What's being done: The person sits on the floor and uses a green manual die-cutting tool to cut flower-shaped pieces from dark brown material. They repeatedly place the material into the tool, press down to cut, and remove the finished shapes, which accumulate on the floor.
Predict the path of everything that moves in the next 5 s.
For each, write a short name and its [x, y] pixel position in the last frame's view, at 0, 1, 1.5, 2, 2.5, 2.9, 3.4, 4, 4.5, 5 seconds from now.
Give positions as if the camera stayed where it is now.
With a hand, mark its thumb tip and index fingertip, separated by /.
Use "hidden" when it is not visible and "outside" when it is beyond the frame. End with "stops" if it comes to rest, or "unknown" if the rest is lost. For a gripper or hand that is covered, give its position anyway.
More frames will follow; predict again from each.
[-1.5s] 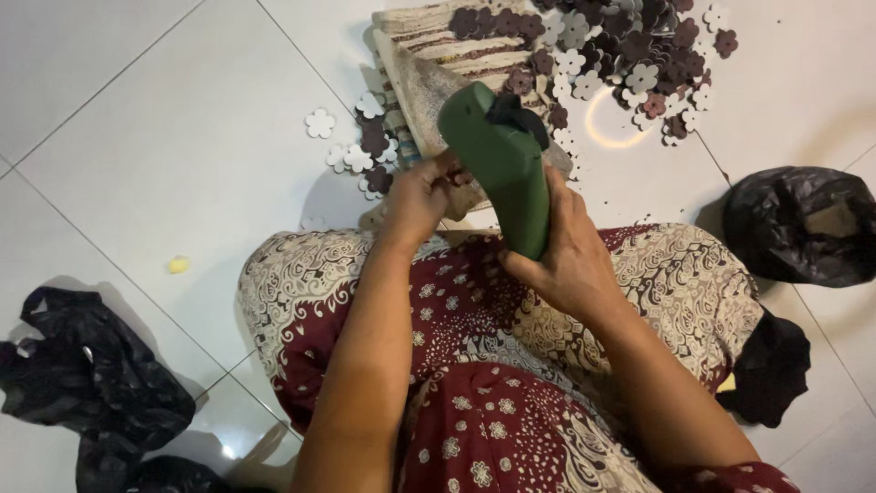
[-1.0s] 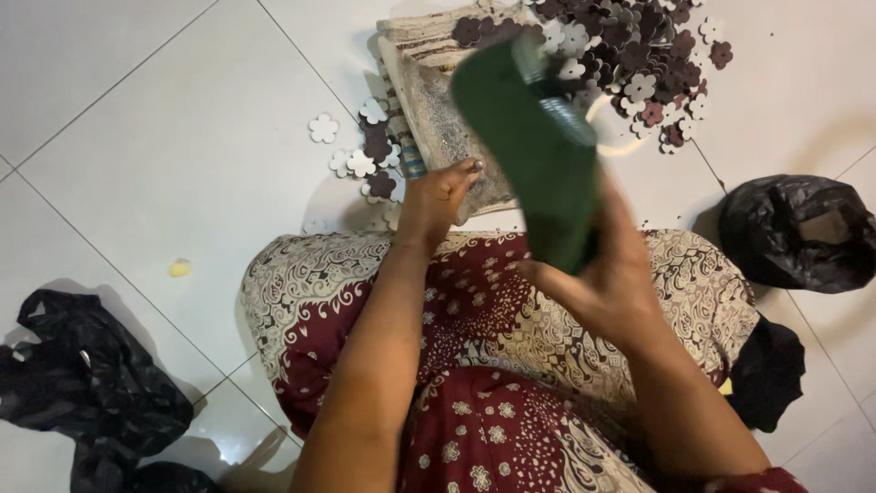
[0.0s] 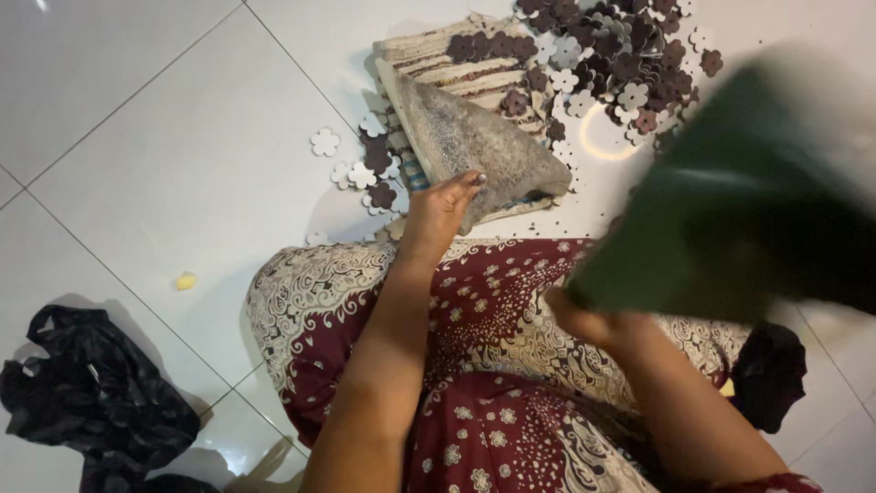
green plastic shoe last: [719, 219] [531, 154] [524, 133] stops
nail-like metal punch: [480, 178] [477, 187] [479, 165] [476, 157] [457, 129] [331, 78] [353, 79] [453, 119] [472, 146] [473, 151]
left hand: [478, 188]/[483, 181] [480, 195]/[488, 181] [487, 173]/[487, 160] [488, 168]/[481, 160] [462, 134]/[466, 120] [338, 80]/[337, 60] [362, 78]/[362, 63] [459, 125]/[463, 114] [480, 160]/[483, 156] [481, 166]/[484, 162]
right hand: [542, 285]/[549, 275] [529, 252]/[574, 161] [505, 197]/[541, 143] [501, 181]/[513, 160] [502, 177]/[513, 156] [551, 133]/[581, 103] [382, 187]/[380, 171] [476, 179]/[485, 163] [543, 161]/[566, 138] [542, 165]/[562, 144]

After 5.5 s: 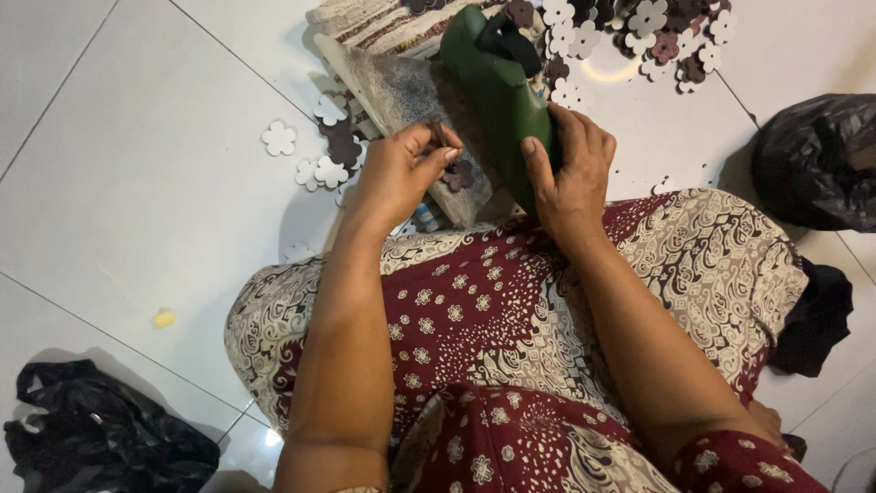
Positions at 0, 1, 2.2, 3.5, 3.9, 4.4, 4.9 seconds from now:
green plastic shoe last: [497, 101] [502, 106] [513, 188] [851, 159] [518, 214] [676, 221] [828, 168]
nail-like metal punch: [441, 137] [476, 180] hidden [481, 173] stops
left hand: [452, 156]/[456, 149] [473, 191]/[479, 171] [464, 195]/[471, 179] [477, 186]/[483, 167] [459, 198]/[469, 185] [473, 185]/[480, 169] [478, 186]/[483, 165]
right hand: [528, 141]/[554, 108] [488, 197]/[561, 106] [533, 293]/[574, 182] [622, 351]/[733, 250] [541, 320]/[575, 207] [559, 309]/[592, 210] [607, 368]/[680, 299]

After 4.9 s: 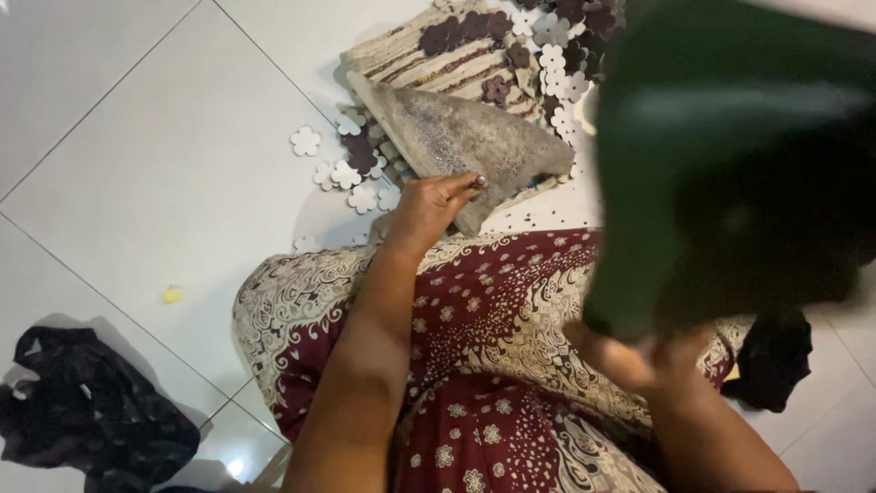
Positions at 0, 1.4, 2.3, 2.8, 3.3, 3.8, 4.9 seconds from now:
green plastic shoe last: [712, 171] [531, 124] [531, 124] [531, 124] [531, 124] [527, 115] [530, 117]
nail-like metal punch: [479, 182] [479, 143] [364, 72] [352, 69] [393, 81] [460, 143] [476, 159]
left hand: [474, 195]/[479, 179] [492, 153]/[494, 146] [376, 76]/[376, 54] [360, 70]/[359, 47] [405, 86]/[407, 66] [473, 158]/[476, 155] [480, 170]/[489, 160]
right hand: [569, 326]/[621, 263] [512, 174]/[524, 158] [542, 116]/[562, 79] [383, 205]/[379, 185] [486, 185]/[490, 167] [532, 177]/[544, 146] [538, 169]/[571, 126]

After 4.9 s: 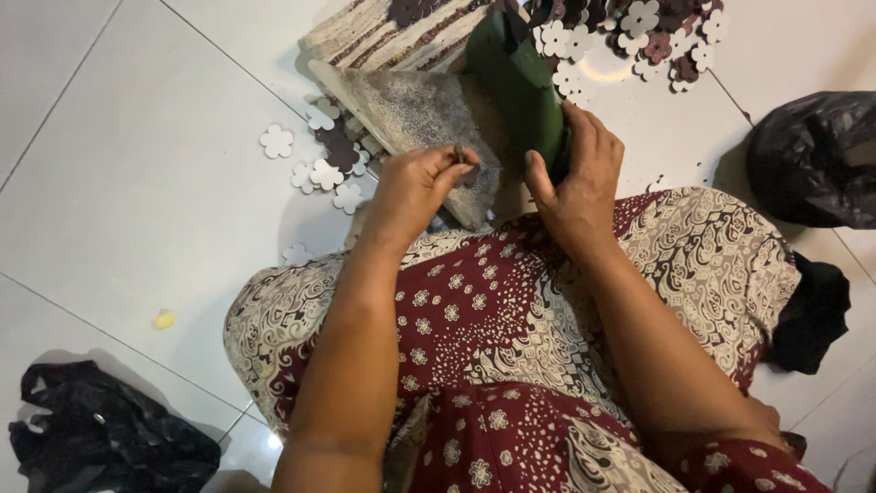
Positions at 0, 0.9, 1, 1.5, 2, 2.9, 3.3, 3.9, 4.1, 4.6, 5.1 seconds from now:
green plastic shoe last: [520, 96] [789, 240] [514, 201] [515, 199] outside [504, 189] [704, 151] [548, 100] [519, 83] [521, 76] [521, 76]
nail-like metal punch: [460, 155] [481, 175] [481, 174] [481, 173] [482, 172] [481, 170] [481, 170] [479, 170] [482, 157] [470, 131] [459, 100]
dark brown flower cutout: [467, 175] hidden hidden hidden hidden hidden hidden hidden hidden [494, 141] [489, 139]
left hand: [466, 166]/[475, 154] [476, 189]/[483, 164] [470, 186]/[476, 166] [470, 189]/[476, 167] [484, 181]/[483, 166] [468, 188]/[475, 172] [483, 180]/[482, 160] [476, 180]/[482, 156] [480, 173]/[482, 152] [478, 145]/[481, 126] [468, 109]/[474, 101]
right hand: [533, 158]/[570, 104] [557, 319]/[616, 245] [532, 288]/[578, 196] [524, 287]/[573, 190] [585, 335]/[623, 314] [526, 287]/[575, 189] [600, 322]/[645, 252] [532, 210]/[603, 104] [518, 175]/[579, 71] [498, 149]/[512, 117] [504, 143]/[517, 114]

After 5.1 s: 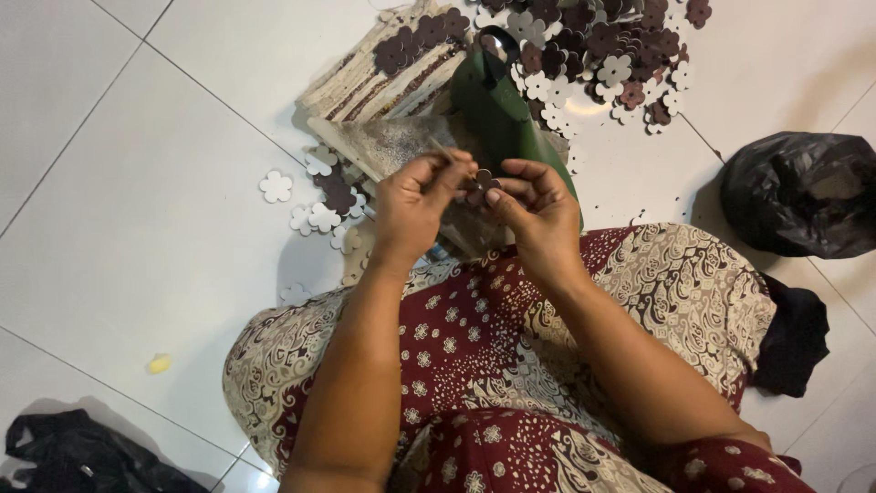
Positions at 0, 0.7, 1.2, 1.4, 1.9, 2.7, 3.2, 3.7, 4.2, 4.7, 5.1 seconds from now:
green plastic shoe last: [509, 123] [509, 123] [509, 123] [509, 123] [509, 123] [514, 142] [511, 145] [513, 146] [560, 180] [545, 246] [533, 245]
nail-like metal punch: [453, 157] [375, 121] [324, 119] [331, 119] [434, 161] [462, 181] [470, 197] [475, 198] [486, 210] hidden hidden
left hand: [461, 165]/[467, 158] [382, 131]/[386, 103] [332, 124]/[333, 96] [334, 121]/[337, 94] [452, 173]/[454, 163] [472, 197]/[475, 189] [470, 211]/[477, 199] [480, 211]/[477, 199] [474, 224]/[482, 206] [473, 231]/[486, 210] [443, 226]/[450, 201]
right hand: [495, 193]/[506, 166] [614, 104]/[671, 55] [370, 264]/[372, 255] [376, 280]/[384, 268] [488, 236]/[485, 214] [503, 217]/[560, 142] [503, 216]/[558, 144] [506, 218]/[560, 147] [556, 284]/[601, 186] [554, 325]/[591, 226] [544, 327]/[581, 228]

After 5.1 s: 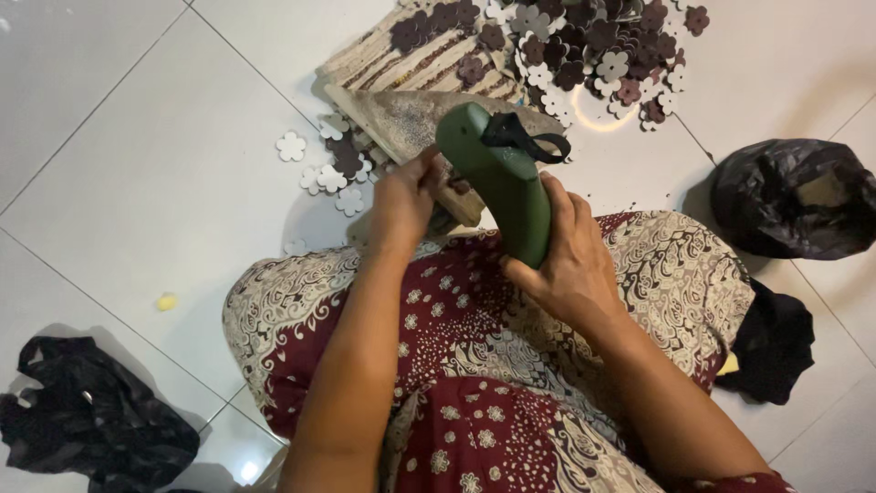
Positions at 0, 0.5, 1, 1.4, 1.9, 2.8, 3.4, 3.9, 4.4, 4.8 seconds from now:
green plastic shoe last: [501, 181] [504, 179] [728, 222] [506, 186] [508, 194] [501, 110] [488, 95] stops
nail-like metal punch: hidden hidden [473, 174] hidden hidden [448, 158] [446, 132] [465, 128] [322, 81] [238, 83]
dark brown flower cutout: [458, 183] hidden hidden hidden hidden hidden [481, 153] [492, 160] hidden hidden
left hand: [431, 178]/[439, 156] [460, 174]/[476, 172] [468, 178]/[476, 169] [470, 182]/[474, 166] [473, 175]/[478, 167] [460, 166]/[460, 151] [458, 140]/[458, 126] [468, 137]/[478, 118] [318, 80]/[311, 58] [224, 77]/[217, 56]
right hand: [513, 270]/[551, 178] [510, 267]/[553, 174] [529, 278]/[559, 219] [519, 286]/[561, 190] [526, 283]/[565, 193] [503, 186]/[551, 103] [473, 156]/[486, 136] [497, 155]/[504, 140] [534, 98]/[548, 70] [341, 211]/[336, 190]

